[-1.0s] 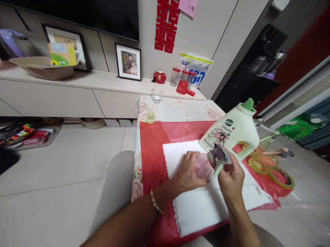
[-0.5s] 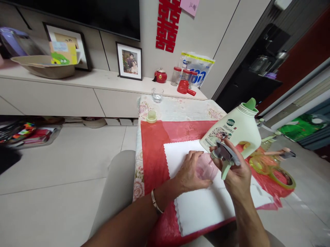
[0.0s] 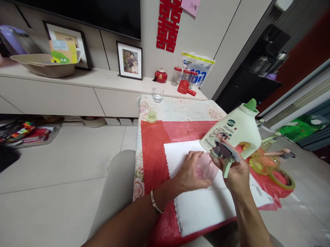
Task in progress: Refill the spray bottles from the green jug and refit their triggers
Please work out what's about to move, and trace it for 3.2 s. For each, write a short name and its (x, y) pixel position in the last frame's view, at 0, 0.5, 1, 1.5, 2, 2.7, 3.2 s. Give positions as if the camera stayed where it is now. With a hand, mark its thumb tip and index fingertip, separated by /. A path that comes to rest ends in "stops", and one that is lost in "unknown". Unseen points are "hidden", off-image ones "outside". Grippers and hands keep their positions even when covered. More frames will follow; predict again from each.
pink translucent spray bottle: (206, 167) (208, 166) (207, 167) (213, 174) (219, 204) (211, 177) (205, 170)
grey and green spray trigger head: (225, 153) (225, 146) (223, 145) (243, 126) (203, 134) (175, 148) (175, 148)
left hand: (209, 183)/(206, 154) (213, 186)/(206, 154) (214, 186)/(206, 155) (215, 199)/(210, 162) (208, 233)/(223, 194) (213, 201)/(211, 165) (206, 186)/(204, 158)
right hand: (213, 159)/(221, 141) (219, 152)/(218, 135) (213, 154)/(215, 142) (235, 135)/(231, 126) (199, 140)/(197, 134) (261, 141)/(274, 133) (241, 145)/(245, 140)

